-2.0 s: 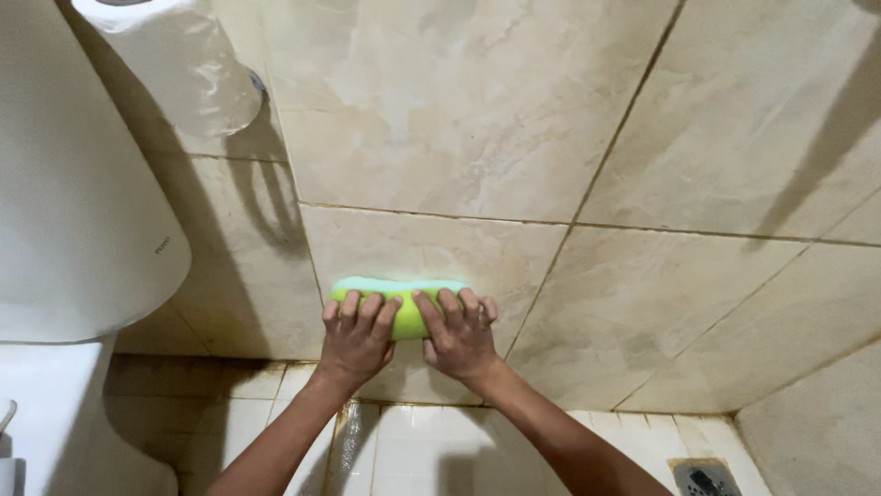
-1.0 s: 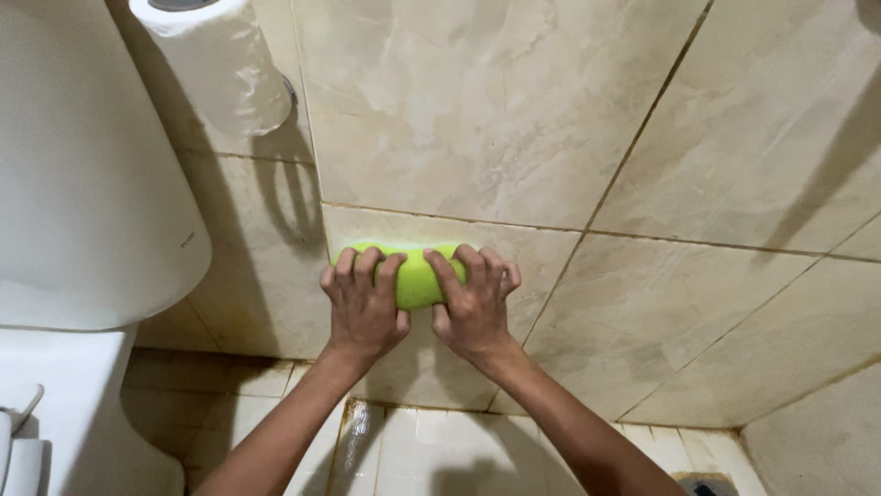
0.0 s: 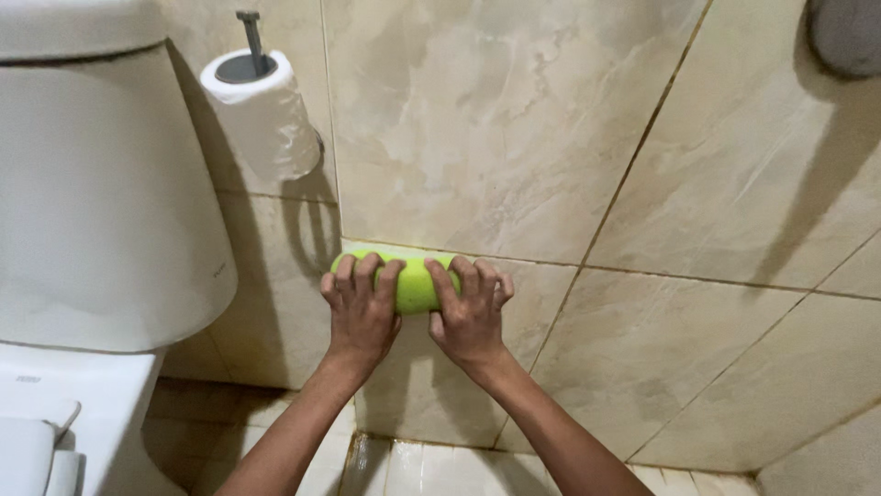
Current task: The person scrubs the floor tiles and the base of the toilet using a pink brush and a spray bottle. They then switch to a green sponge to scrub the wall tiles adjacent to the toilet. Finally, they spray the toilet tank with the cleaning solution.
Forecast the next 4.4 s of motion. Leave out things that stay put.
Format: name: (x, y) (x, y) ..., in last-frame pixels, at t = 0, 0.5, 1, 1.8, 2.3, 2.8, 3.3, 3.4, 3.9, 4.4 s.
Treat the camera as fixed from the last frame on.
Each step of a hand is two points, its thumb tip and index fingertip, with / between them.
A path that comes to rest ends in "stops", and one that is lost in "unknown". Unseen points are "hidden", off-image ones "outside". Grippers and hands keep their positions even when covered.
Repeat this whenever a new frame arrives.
green sponge: (412, 280) (414, 268) (411, 296) (417, 347) (411, 388) (422, 304) (417, 360) (411, 378) (417, 343) (420, 362)
left hand: (381, 296)/(398, 261) (395, 294)/(400, 248) (383, 323)/(396, 283) (387, 365)/(405, 334) (378, 402)/(399, 370) (396, 321)/(407, 289) (390, 368)/(405, 343) (385, 391)/(400, 358) (388, 356)/(402, 330) (400, 383)/(411, 350)
right hand: (444, 304)/(430, 262) (446, 298)/(437, 248) (437, 327)/(431, 285) (443, 374)/(433, 336) (444, 405)/(425, 371) (450, 331)/(445, 288) (439, 387)/(430, 349) (438, 393)/(424, 363) (446, 361)/(434, 328) (442, 380)/(433, 353)

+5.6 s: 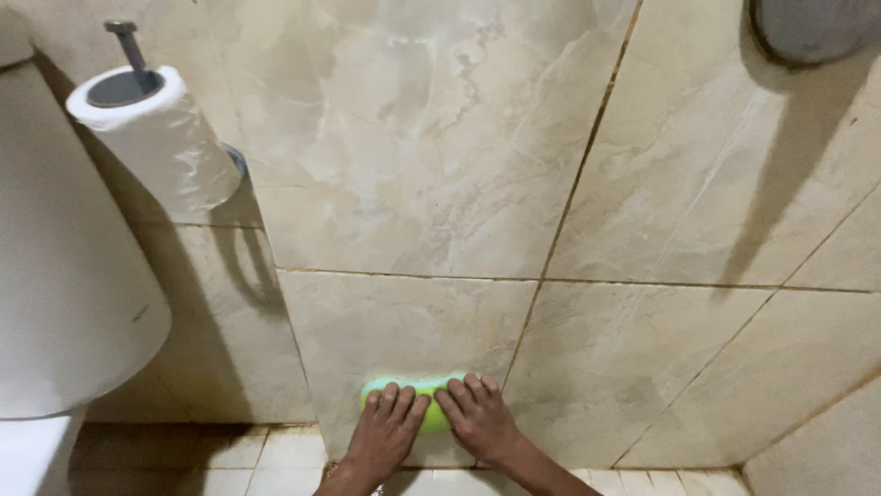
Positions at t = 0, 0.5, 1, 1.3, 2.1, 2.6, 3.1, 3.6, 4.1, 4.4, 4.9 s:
green sponge: (427, 402) (422, 393) (417, 396) (412, 358) (401, 392) (381, 351) (341, 229) hidden hidden hidden outside
left hand: (410, 421)/(421, 393) (409, 420)/(414, 383) (403, 406)/(414, 380) (398, 380)/(403, 343) (389, 420)/(394, 372) (379, 400)/(375, 332) (349, 383)/(337, 238) unknown
right hand: (451, 412)/(438, 390) (448, 411)/(439, 374) (451, 411)/(436, 378) (446, 379)/(433, 336) (434, 408)/(415, 368) (439, 380)/(417, 323) (453, 348)/(429, 205) unknown

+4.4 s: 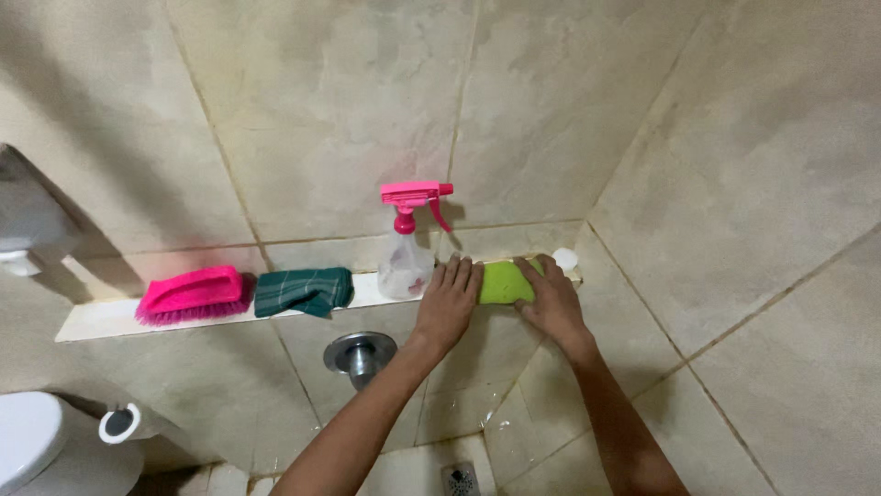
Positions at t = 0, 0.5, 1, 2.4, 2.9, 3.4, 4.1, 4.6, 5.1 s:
green sponge: (504, 281) (497, 258) (486, 259) (420, 267) (420, 267) hidden hidden hidden hidden
clear spray bottle with pink trigger: (406, 248) (406, 248) (406, 248) (381, 334) (245, 466) (150, 466) (63, 382) outside outside
left hand: (467, 298)/(475, 263) (483, 274)/(484, 248) (451, 294)/(455, 269) (211, 341)/(206, 309) outside/(64, 484) outside outside outside outside
right hand: (518, 308)/(519, 259) (517, 282)/(518, 242) (507, 280)/(522, 243) (370, 323)/(389, 294) (203, 469)/(193, 443) (79, 474)/(80, 448) outside outside outside

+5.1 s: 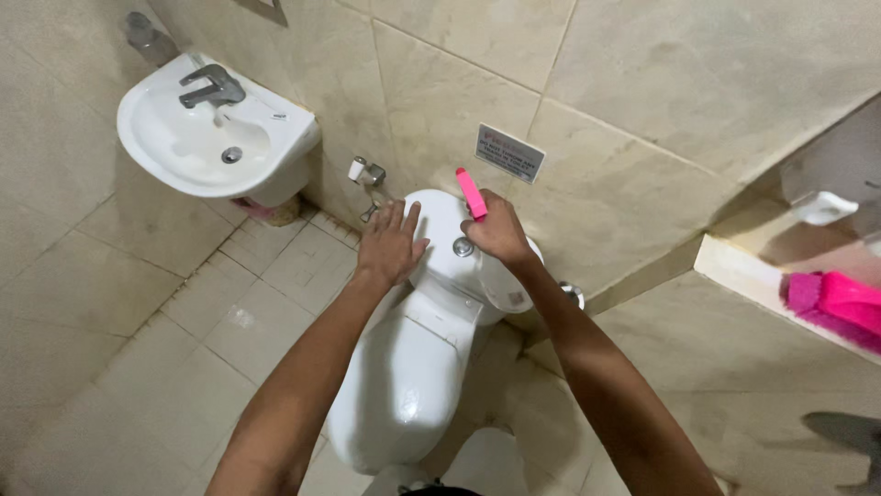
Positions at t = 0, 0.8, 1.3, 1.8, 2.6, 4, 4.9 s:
clear spray bottle with pink trigger: (494, 248) (572, 350) (595, 349) (554, 293) (507, 260) (596, 391) (605, 385)
left hand: (424, 238)/(410, 200) (480, 306)/(477, 266) (506, 312)/(507, 268) (460, 275)/(449, 225) (394, 245)/(374, 198) (480, 357)/(482, 307) (473, 347)/(471, 296)
right hand: (470, 218)/(473, 203) (570, 307)/(571, 307) (588, 309)/(598, 307) (524, 267)/(533, 247) (472, 243)/(482, 223) (566, 358)/(577, 342) (558, 363)/(573, 340)

